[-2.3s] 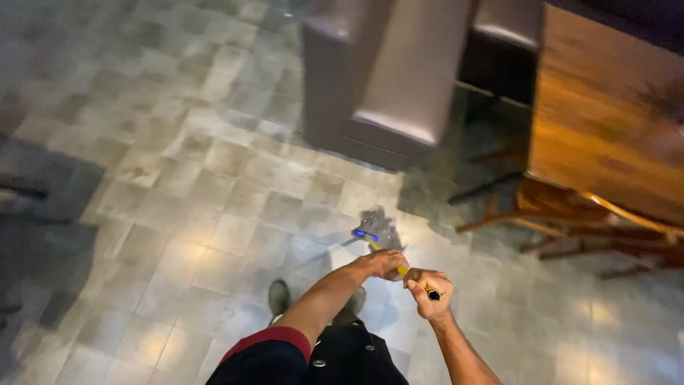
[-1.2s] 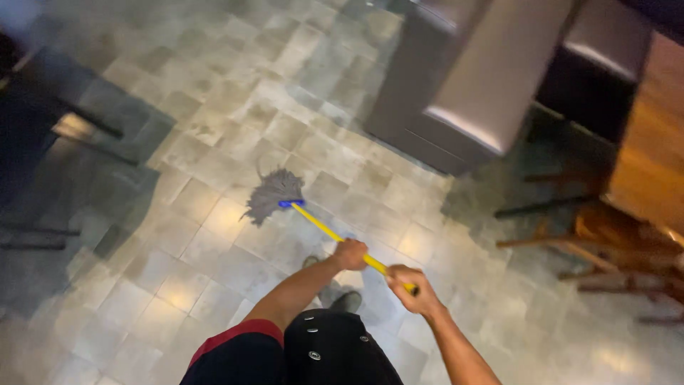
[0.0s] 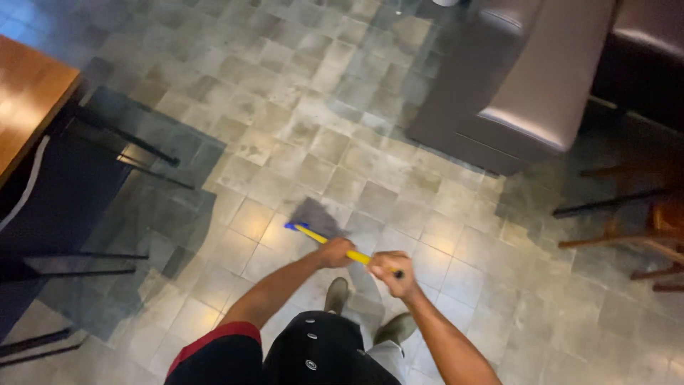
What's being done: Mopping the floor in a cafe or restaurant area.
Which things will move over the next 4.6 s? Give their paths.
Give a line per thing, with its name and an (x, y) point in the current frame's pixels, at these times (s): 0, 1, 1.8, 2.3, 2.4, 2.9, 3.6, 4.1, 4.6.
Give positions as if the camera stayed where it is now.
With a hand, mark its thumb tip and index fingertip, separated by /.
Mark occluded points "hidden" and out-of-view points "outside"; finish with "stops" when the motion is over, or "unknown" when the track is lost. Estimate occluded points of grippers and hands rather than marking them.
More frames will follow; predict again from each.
string mop with yellow handle: (317, 236) (482, 329) (399, 282) (228, 213) (216, 214) (331, 275) (461, 327) (280, 229) (256, 236)
left hand: (353, 261)/(351, 257) (492, 376)/(487, 371) (421, 321)/(416, 314) (286, 237)/(286, 234) (277, 233)/(273, 233) (376, 306)/(371, 304) (454, 362)/(456, 356) (316, 256)/(315, 250) (302, 257)/(302, 247)
right hand: (374, 268)/(382, 275) outside (438, 350)/(445, 368) (263, 262)/(281, 269) (252, 267)/(270, 269) (374, 361)/(397, 369) outside (299, 286)/(308, 292) (303, 281)/(308, 287)

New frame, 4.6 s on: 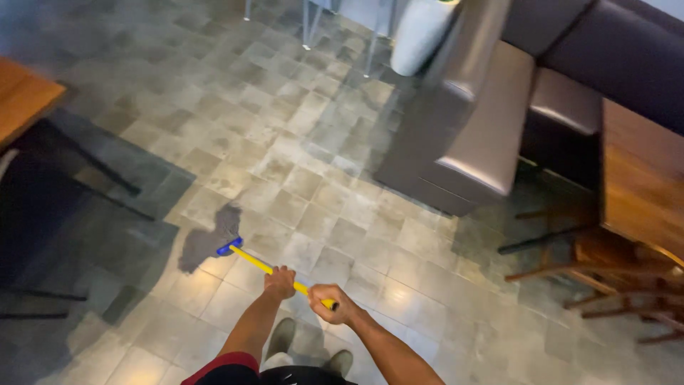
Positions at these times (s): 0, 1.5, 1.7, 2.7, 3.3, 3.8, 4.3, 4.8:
string mop with yellow handle: (254, 261) (219, 246) (177, 245) (442, 370) (303, 285) (176, 262) (333, 327) outside
left hand: (293, 286)/(292, 276) (254, 282)/(250, 277) (230, 269)/(226, 264) outside (307, 330)/(309, 323) (216, 294)/(217, 289) (372, 380)/(364, 374) outside
right hand: (313, 299)/(318, 305) (230, 283)/(246, 287) (215, 270)/(228, 274) outside (283, 330)/(299, 345) (201, 315)/(219, 318) outside outside

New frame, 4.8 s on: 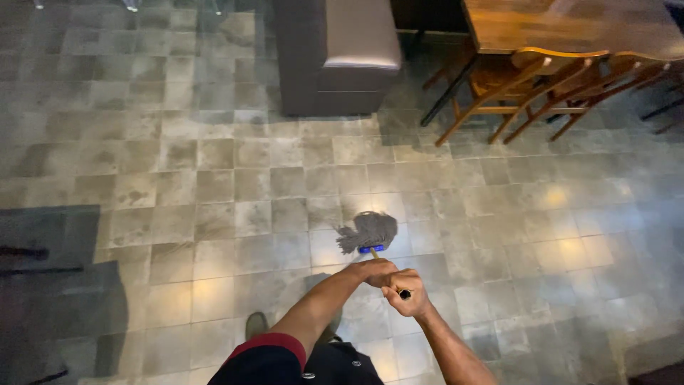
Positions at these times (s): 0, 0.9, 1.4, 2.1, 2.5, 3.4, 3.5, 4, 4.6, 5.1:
string mop with yellow handle: (375, 255) (59, 324) (277, 294) (332, 307) (139, 356) (304, 342) (359, 343) (375, 359) outside outside
left hand: (395, 289)/(394, 286) (153, 320)/(148, 310) (338, 310)/(331, 309) (337, 335)/(343, 328) (205, 360)/(203, 350) (360, 336)/(352, 329) (401, 347)/(394, 337) (381, 384)/(380, 372) outside/(168, 378) (299, 373)/(282, 359)
right hand: (385, 288)/(400, 296) (111, 351)/(131, 346) (336, 353)/(363, 349) (313, 371)/(332, 377) outside outside outside outside outside outside

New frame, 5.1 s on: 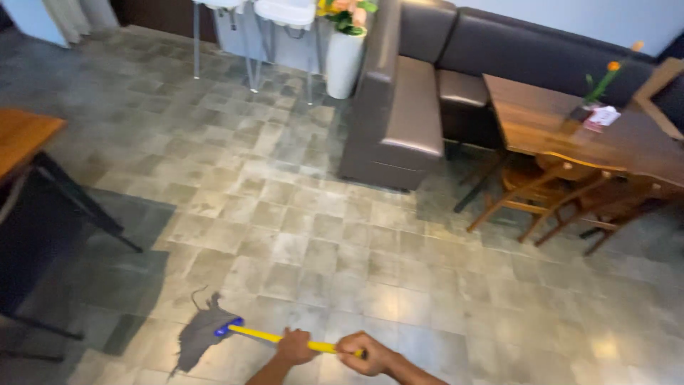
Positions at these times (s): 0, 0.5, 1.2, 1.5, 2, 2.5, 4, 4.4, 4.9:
string mop with yellow handle: (256, 334) (435, 371) (209, 346) (123, 371) outside outside outside outside outside
left hand: (320, 353)/(307, 340) outside (247, 381)/(252, 372) (189, 380)/(184, 367) outside outside outside outside outside
right hand: (341, 357)/(358, 357) outside (230, 383)/outside outside outside outside outside outside outside

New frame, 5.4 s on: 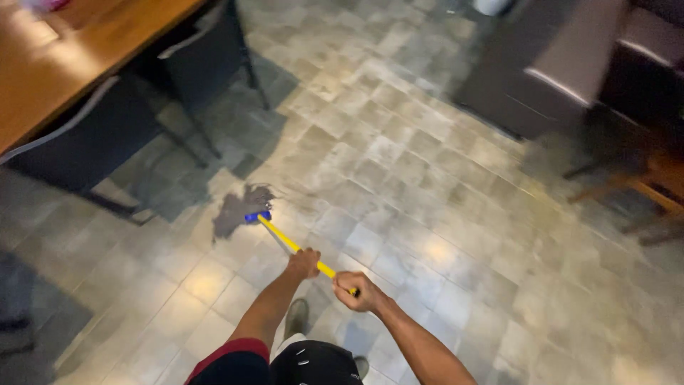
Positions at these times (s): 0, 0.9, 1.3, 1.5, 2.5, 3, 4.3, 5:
string mop with yellow handle: (282, 236) (471, 361) (291, 280) (222, 261) outside outside (322, 375) outside
left hand: (319, 268)/(317, 257) outside (324, 302)/(321, 298) (266, 278)/(264, 273) outside outside outside outside
right hand: (336, 285)/(351, 291) outside (323, 316)/(334, 328) (256, 296)/(267, 304) outside outside outside outside

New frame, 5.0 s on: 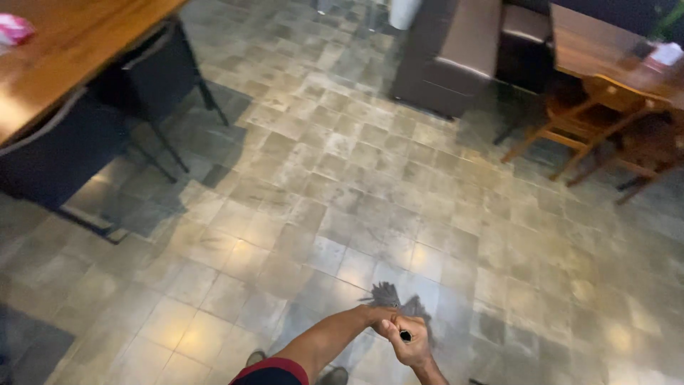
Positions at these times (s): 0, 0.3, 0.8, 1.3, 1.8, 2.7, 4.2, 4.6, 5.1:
string mop with yellow handle: (388, 301) (290, 315) (117, 282) (226, 298) (377, 357) (114, 304) (130, 355) outside outside
left hand: (401, 339)/(406, 335) (306, 304)/(315, 299) (184, 287)/(180, 279) (284, 311)/(281, 307) outside/(409, 380) (173, 325)/(173, 322) (195, 353)/(199, 342) (24, 318)/(24, 325) (61, 294)/(54, 292)
right hand: (387, 321)/(400, 337) (284, 290)/(297, 302) (149, 292)/(156, 297) (282, 329)/(286, 332) outside (121, 357)/(140, 357) (82, 374)/(104, 378) outside outside

